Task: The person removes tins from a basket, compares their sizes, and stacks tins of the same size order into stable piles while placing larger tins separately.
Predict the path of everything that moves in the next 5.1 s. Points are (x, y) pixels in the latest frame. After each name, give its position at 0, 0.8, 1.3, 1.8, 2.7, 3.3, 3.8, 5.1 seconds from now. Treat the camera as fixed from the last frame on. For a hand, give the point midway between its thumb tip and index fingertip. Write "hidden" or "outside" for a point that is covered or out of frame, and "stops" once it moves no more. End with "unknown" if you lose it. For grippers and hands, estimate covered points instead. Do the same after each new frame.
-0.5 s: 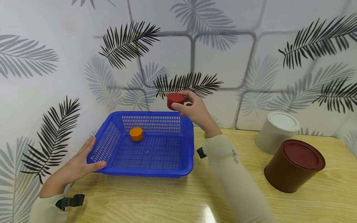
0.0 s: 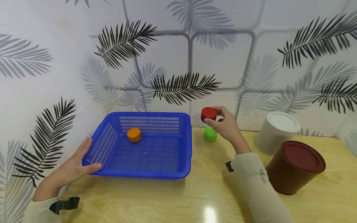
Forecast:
small red tin: (209, 115) (211, 126) stops
right hand: (205, 114) (210, 126) (210, 126) (211, 114) (156, 94) (133, 109) (134, 123) (138, 132)

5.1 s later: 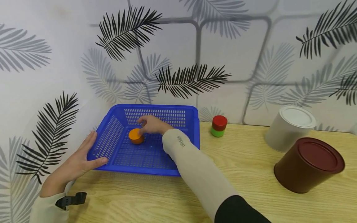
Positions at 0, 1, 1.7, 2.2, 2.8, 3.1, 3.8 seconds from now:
small orange tin: (136, 136) (133, 116) (150, 104) (170, 100) (207, 110) (224, 111) (221, 115)
right hand: (142, 127) (134, 116) (150, 102) (169, 99) (203, 107) (219, 108) (217, 112)

